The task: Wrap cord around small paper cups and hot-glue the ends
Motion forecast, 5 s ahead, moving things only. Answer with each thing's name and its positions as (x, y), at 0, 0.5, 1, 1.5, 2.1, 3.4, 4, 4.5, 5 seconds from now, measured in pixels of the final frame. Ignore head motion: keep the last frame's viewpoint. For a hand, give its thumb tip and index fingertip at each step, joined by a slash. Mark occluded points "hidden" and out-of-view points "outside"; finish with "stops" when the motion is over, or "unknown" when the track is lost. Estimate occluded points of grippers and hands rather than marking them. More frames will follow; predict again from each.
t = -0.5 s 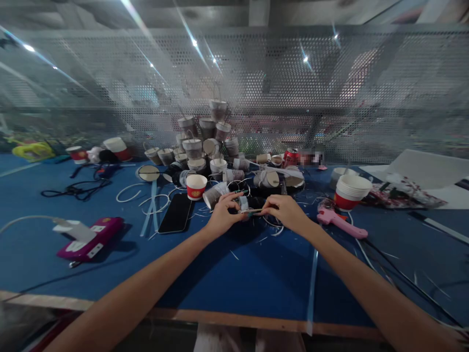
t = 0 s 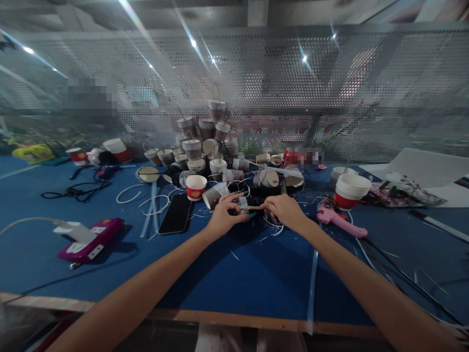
black cord-wrapped paper cup: (248, 206) (248, 206) (249, 206) (249, 207) (251, 209) (218, 153) hidden hidden (256, 135)
thin wooden stick: (256, 207) (259, 198) (259, 206) (263, 209) (277, 200) (263, 213) (259, 213) (258, 212) (254, 227)
left hand: (248, 216)/(239, 218) (248, 214)/(239, 216) (249, 217)/(240, 219) (250, 217)/(240, 218) (247, 228)/(243, 209) (223, 138)/(214, 138) (264, 140)/(265, 134) (270, 167)/(270, 158) (260, 148)/(254, 118)
right hand: (265, 204)/(267, 213) (264, 201)/(270, 202) (267, 203)/(270, 212) (265, 209)/(271, 211) (277, 189)/(277, 203) (261, 209)/(264, 220) (257, 211)/(258, 218) (258, 213)/(258, 218) (259, 215)/(260, 217)

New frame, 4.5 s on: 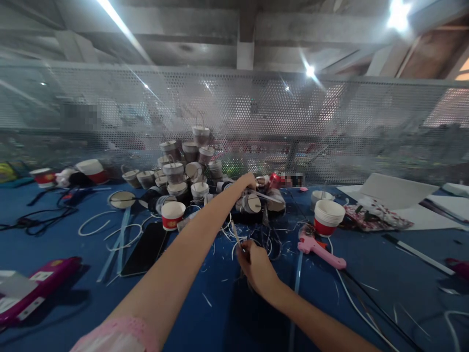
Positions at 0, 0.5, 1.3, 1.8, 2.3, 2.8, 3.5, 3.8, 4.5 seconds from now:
black cord-wrapped paper cup: hidden (237, 164) (226, 206) (216, 244) (217, 245) (213, 244) (211, 244) (212, 249) (211, 242)
thin wooden stick: (240, 244) (234, 262) stops
clear plastic ruler: (265, 197) (265, 197) (265, 197) (265, 197) (265, 197) (265, 197) (265, 197) (265, 197) (264, 212)
red drink can: (276, 181) (276, 181) (287, 187) (293, 191) (290, 181) (279, 182) (277, 188) (284, 196) (284, 196)
left hand: (253, 193)/(254, 183) (241, 177)/(234, 148) unknown
right hand: (237, 249)/(238, 253) (238, 250)/(240, 252) (291, 185)/(292, 177) (298, 197)/(288, 186) (276, 186)/(275, 189) (279, 186)/(277, 190) (272, 193)/(274, 186) (222, 249)/(222, 218) (268, 218)/(277, 208)

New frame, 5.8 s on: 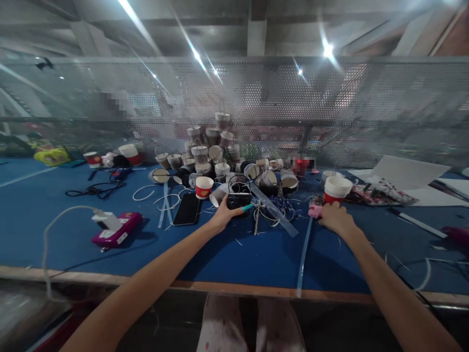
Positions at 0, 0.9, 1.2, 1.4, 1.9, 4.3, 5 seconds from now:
black cord-wrapped paper cup: (239, 202) (238, 201) (239, 203) (239, 203) (232, 203) (228, 205) (228, 205)
pink hot glue gun: (317, 211) (280, 194) (278, 197) (279, 197) (289, 189) (303, 187) (297, 188)
left hand: (245, 208)/(237, 195) (248, 212)/(242, 197) (248, 213)/(241, 197) (248, 213)/(241, 197) (244, 205)/(231, 181) (208, 161)/(212, 161) (207, 202)/(206, 197)
right hand: (320, 219)/(324, 209) (271, 199)/(270, 205) (269, 201)/(273, 212) (270, 200)/(272, 211) (280, 193)/(280, 204) (299, 182)/(291, 194) (293, 184)/(284, 197)

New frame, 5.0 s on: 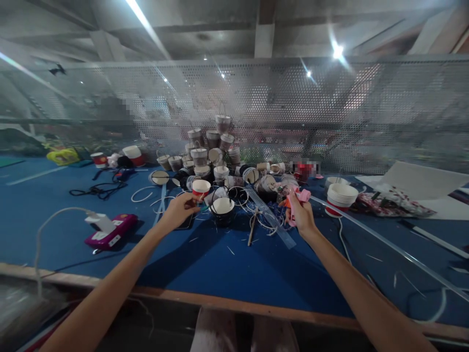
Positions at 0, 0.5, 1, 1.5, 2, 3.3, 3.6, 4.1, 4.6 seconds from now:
left hand: (201, 207)/(200, 202) (213, 167)/(215, 166) (230, 160)/(228, 159) (239, 162)/(236, 161) (236, 161)/(236, 162) (245, 177)/(246, 170) (245, 174)/(240, 177) (244, 174)/(247, 173) (243, 171)/(244, 171)

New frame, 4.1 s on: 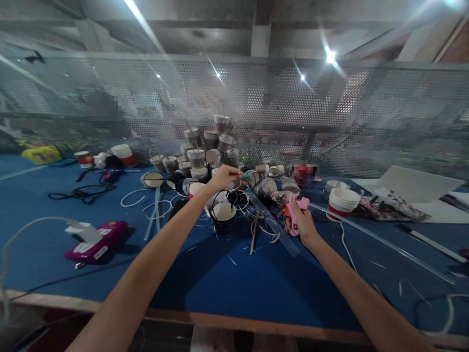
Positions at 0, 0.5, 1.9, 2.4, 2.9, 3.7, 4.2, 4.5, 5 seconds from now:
black cord-wrapped paper cup: (224, 217) (224, 217) (224, 217) (224, 217) (224, 217) (224, 217) (230, 216) (243, 212) (243, 218)
pink hot glue gun: (295, 203) (295, 203) hidden (308, 188) (308, 197) (309, 199) (317, 204) (304, 210) (284, 219)
left hand: (247, 178)/(249, 176) (245, 175)/(246, 174) (244, 164)/(244, 165) (232, 167)/(228, 174) (219, 163)/(221, 156) (223, 179)/(234, 167) (231, 231)/(226, 199) (243, 214)/(238, 198) (249, 229)/(244, 206)

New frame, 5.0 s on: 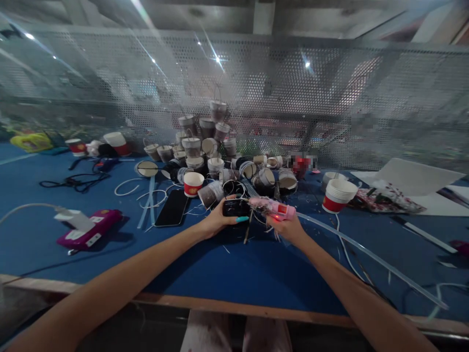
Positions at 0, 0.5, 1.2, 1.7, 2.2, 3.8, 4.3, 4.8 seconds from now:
left hand: (242, 219)/(238, 197) (240, 219)/(237, 196) (238, 218)/(236, 196) (238, 217)/(236, 196) (238, 218)/(237, 197) (234, 217)/(239, 206) stops

